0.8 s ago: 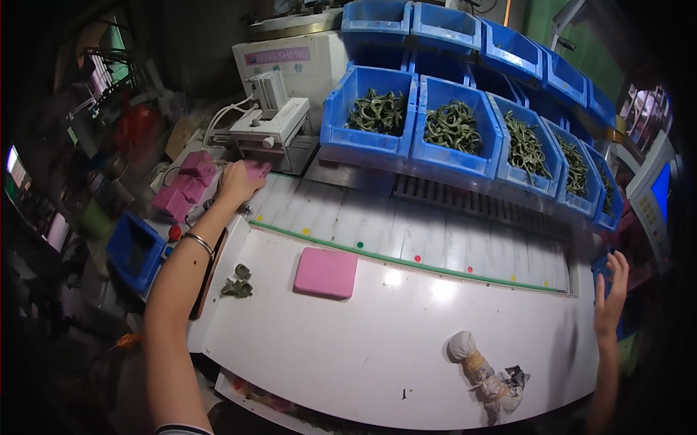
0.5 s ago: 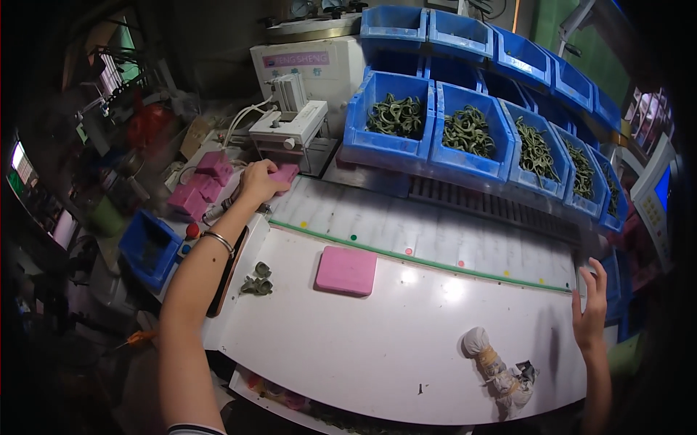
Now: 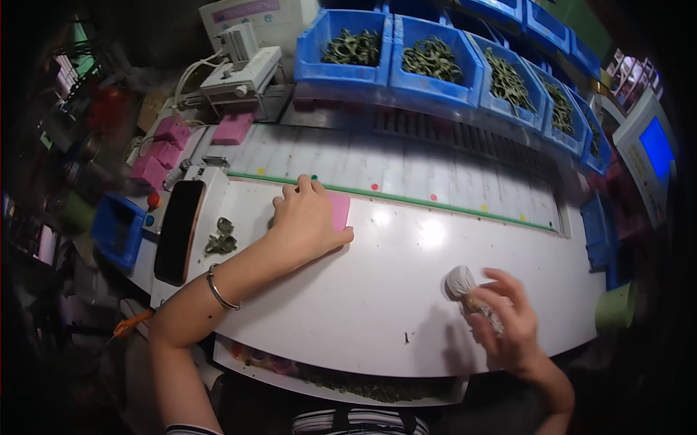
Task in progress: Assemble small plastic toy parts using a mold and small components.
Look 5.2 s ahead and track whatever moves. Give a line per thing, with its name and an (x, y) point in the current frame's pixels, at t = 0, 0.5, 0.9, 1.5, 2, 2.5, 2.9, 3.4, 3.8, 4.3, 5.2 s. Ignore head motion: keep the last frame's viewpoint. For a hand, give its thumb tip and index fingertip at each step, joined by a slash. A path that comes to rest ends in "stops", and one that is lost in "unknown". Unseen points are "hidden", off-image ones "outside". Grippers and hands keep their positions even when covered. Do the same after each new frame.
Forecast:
pink two-part mold with handwritten number: (330, 212) (378, 326) (385, 331) (389, 321) (390, 314) (398, 310) (396, 308) (399, 313) (397, 305) (402, 304) (356, 295)
dark green molded toy part: hidden hidden hidden (393, 326) (391, 307) (406, 320) (400, 320) (408, 331) (399, 314) (411, 312) (443, 312)
left hand: (349, 234)/(310, 193) (396, 353)/(395, 273) (394, 353)/(391, 278) (393, 349)/(393, 278) (376, 305)/(376, 291) (386, 285)/(385, 285) (377, 278)/(374, 276) (386, 290)/(374, 282) (386, 295)/(374, 289) (395, 298)/(380, 292) (331, 286)/(342, 260)
right hand: (477, 315)/(480, 293) (384, 341)/(392, 305) (397, 337)/(393, 305) (408, 329)/(392, 301) (394, 329)/(387, 288) (390, 327)/(400, 311) (386, 335)/(395, 318) (400, 340)/(411, 323) (400, 319)/(400, 299) (425, 316)/(416, 297) (420, 329)/(431, 318)

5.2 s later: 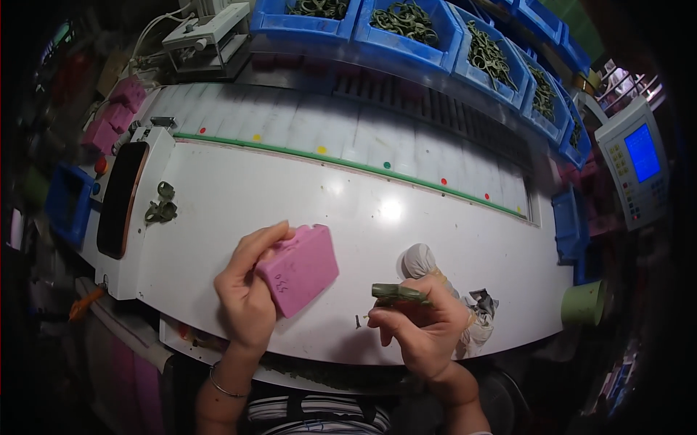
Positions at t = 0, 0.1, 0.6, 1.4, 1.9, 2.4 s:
pink two-part mold with handwritten number: (300, 270) (292, 272) (312, 283) stops
dark green molded toy part: (399, 295) (384, 300) (343, 325) (354, 326) (350, 347) (346, 358)
left hand: (270, 259)/(283, 228) (248, 269)/(274, 240) (337, 332)/(335, 310) (341, 328)/(348, 313) (341, 340)/(347, 331) (354, 347)/(358, 344)
right hand: (371, 314)/(384, 301) (361, 322)/(372, 309) (354, 329)/(369, 298) (383, 309)/(377, 348) (363, 358)/(377, 341) (372, 376)/(384, 365)

